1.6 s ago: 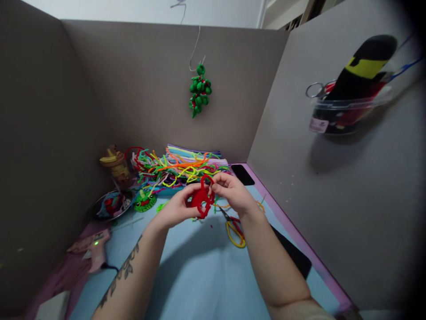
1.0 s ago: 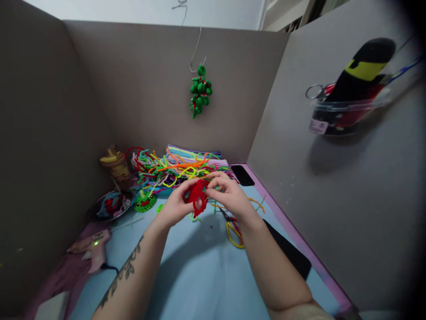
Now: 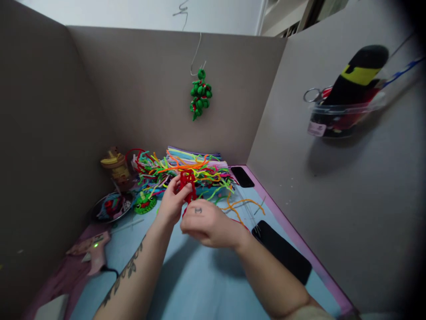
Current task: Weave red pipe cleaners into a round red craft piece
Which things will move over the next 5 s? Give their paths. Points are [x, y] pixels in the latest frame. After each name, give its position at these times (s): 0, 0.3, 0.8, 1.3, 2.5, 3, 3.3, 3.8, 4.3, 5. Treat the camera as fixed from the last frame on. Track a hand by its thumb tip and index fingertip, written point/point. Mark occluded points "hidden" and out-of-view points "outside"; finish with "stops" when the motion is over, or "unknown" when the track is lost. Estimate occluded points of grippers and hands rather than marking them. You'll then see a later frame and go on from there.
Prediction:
round red woven pipe-cleaner piece: [188, 185] [185, 188] [196, 196] [198, 182] [194, 192] [194, 196] [193, 196] [193, 198] [194, 202] [183, 192]
left hand: [192, 183]/[186, 174] [191, 185]/[186, 176] [203, 196]/[202, 191] [197, 197]/[194, 187] [192, 197]/[187, 195] [194, 202]/[190, 200] [194, 202]/[190, 199] [193, 200]/[190, 198] [193, 201]/[189, 198] [179, 185]/[179, 183]
right hand: [187, 228]/[185, 235] [207, 295]/[218, 300] [205, 232]/[201, 226] [206, 185]/[202, 184] [206, 194]/[206, 189] [206, 200]/[201, 198] [205, 200]/[203, 199] [202, 201]/[200, 202] [201, 203]/[201, 210] [204, 198]/[202, 200]

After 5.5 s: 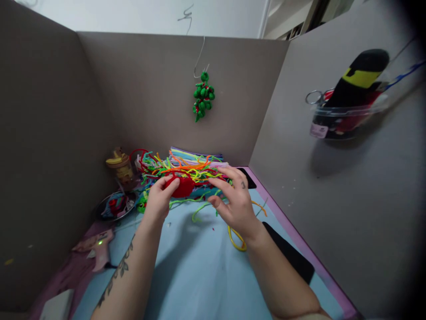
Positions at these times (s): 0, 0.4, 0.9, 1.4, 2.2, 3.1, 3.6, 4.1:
round red woven pipe-cleaner piece: [180, 185] [193, 190] [197, 198] [201, 196] [197, 196] [203, 175] [194, 180] [196, 182]
left hand: [181, 179]/[178, 179] [188, 183]/[189, 182] [197, 189]/[196, 192] [198, 192]/[199, 187] [200, 194]/[197, 195] [199, 188]/[191, 173] [191, 185]/[189, 171] [194, 186]/[191, 173]
right hand: [210, 196]/[209, 183] [210, 187]/[205, 183] [208, 196]/[202, 198] [209, 189]/[207, 190] [206, 191]/[207, 184] [213, 181]/[219, 178] [211, 183]/[214, 177] [212, 185]/[213, 184]

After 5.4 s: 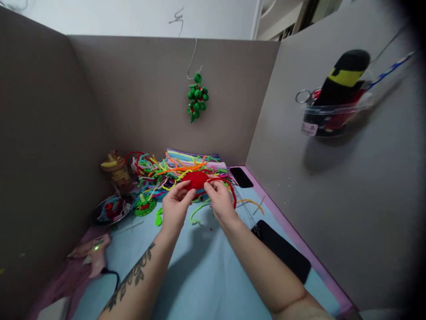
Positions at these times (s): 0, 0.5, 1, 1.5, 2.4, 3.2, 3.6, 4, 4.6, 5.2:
round red woven pipe-cleaner piece: [195, 181] [195, 182] [193, 182] [183, 183] [154, 175] [191, 187] [192, 183] [197, 184] [190, 184] [189, 184]
left hand: [196, 190]/[190, 182] [193, 190]/[190, 183] [190, 187]/[188, 184] [187, 189]/[184, 181] [161, 180]/[154, 173] [190, 191]/[188, 184] [193, 193]/[191, 181] [196, 193]/[193, 181] [195, 193]/[193, 183] [194, 192]/[195, 184]
right hand: [206, 182]/[203, 185] [205, 183]/[203, 186] [202, 185]/[200, 188] [198, 187]/[196, 185] [192, 196]/[195, 195] [208, 182]/[208, 181] [208, 182]/[214, 181] [206, 184]/[213, 180] [199, 196]/[193, 194] [198, 195]/[194, 197]

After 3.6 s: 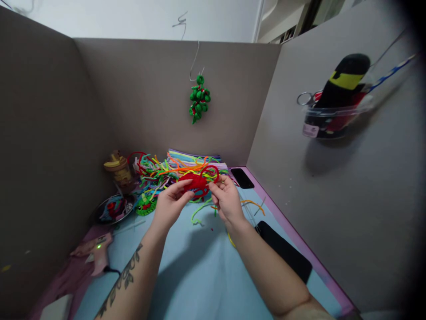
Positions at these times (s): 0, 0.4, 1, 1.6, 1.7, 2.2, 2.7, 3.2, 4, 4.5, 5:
round red woven pipe-cleaner piece: [194, 183] [199, 184] [192, 184] [191, 184] [191, 183] [185, 180] [191, 181] [193, 182] [190, 181] [192, 182] [198, 183]
left hand: [195, 193]/[193, 181] [198, 193]/[195, 181] [197, 194]/[195, 184] [196, 192]/[197, 184] [196, 191]/[196, 184] [183, 184]/[183, 180] [195, 192]/[193, 188] [194, 190]/[190, 186] [197, 195]/[195, 193] [198, 195]/[196, 194] [201, 195]/[197, 192]
right hand: [210, 183]/[216, 182] [208, 184]/[215, 180] [201, 196]/[195, 194] [200, 195]/[196, 197] [200, 197]/[195, 199] [182, 247]/[180, 247] [202, 191]/[200, 190] [206, 188]/[206, 189] [205, 188]/[206, 188] [204, 188]/[203, 188] [204, 189]/[207, 195]

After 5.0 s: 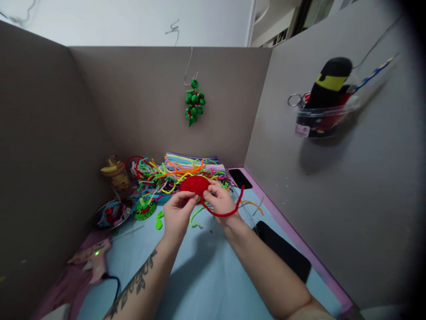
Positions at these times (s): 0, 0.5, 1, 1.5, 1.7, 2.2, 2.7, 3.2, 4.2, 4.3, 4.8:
round red woven pipe-cleaner piece: [195, 186] [188, 183] [196, 187] [194, 185] [197, 185] [199, 188] [199, 190] [206, 181] [176, 180] [178, 180] [182, 183]
left hand: [198, 197]/[194, 195] [187, 191]/[181, 189] [193, 193]/[189, 191] [195, 197]/[191, 195] [196, 198]/[192, 197] [197, 199]/[193, 197] [195, 201]/[191, 197] [193, 195]/[187, 182] [179, 187]/[176, 182] [179, 187]/[175, 182] [186, 189]/[182, 184]
right hand: [201, 191]/[204, 197] [188, 209]/[181, 203] [215, 180]/[213, 178] [203, 187]/[204, 193] [203, 188]/[209, 195] [215, 181]/[218, 181] [212, 180]/[212, 182] [218, 176]/[218, 183] [211, 184]/[215, 178] [210, 186]/[211, 176] [218, 183]/[217, 182]

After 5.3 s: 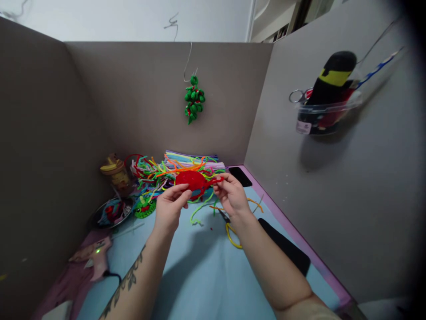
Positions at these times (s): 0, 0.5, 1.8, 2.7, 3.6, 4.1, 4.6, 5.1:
round red woven pipe-cleaner piece: [191, 181] [190, 181] [187, 180] [182, 179] [189, 181] stops
left hand: [191, 192]/[188, 186] [191, 192]/[188, 185] [194, 198]/[196, 192] [188, 190]/[185, 186] [195, 196]/[192, 191] [192, 192]/[187, 190] [196, 196]/[192, 194] [196, 199]/[194, 195]
right hand: [217, 181]/[219, 178] [207, 188]/[212, 189] [199, 196]/[202, 192] [201, 197]/[193, 197] [203, 190]/[203, 189] [198, 192]/[203, 187] [199, 191]/[202, 186] [203, 190]/[205, 187]

